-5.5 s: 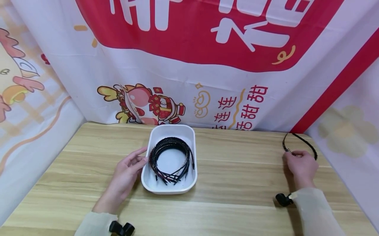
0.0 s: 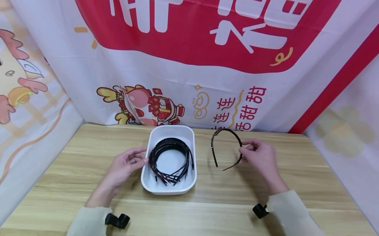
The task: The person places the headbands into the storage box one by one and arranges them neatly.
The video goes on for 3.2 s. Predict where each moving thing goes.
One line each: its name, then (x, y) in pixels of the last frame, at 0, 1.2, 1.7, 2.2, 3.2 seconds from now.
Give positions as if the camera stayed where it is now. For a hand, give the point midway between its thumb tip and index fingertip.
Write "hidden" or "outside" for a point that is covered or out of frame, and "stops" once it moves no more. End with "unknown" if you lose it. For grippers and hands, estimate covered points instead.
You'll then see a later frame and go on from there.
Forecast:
black toothed headband: (227, 148) (191, 148) (178, 151) (174, 154) (171, 156)
right hand: (239, 146) (202, 137) (187, 136) (182, 141) (183, 144)

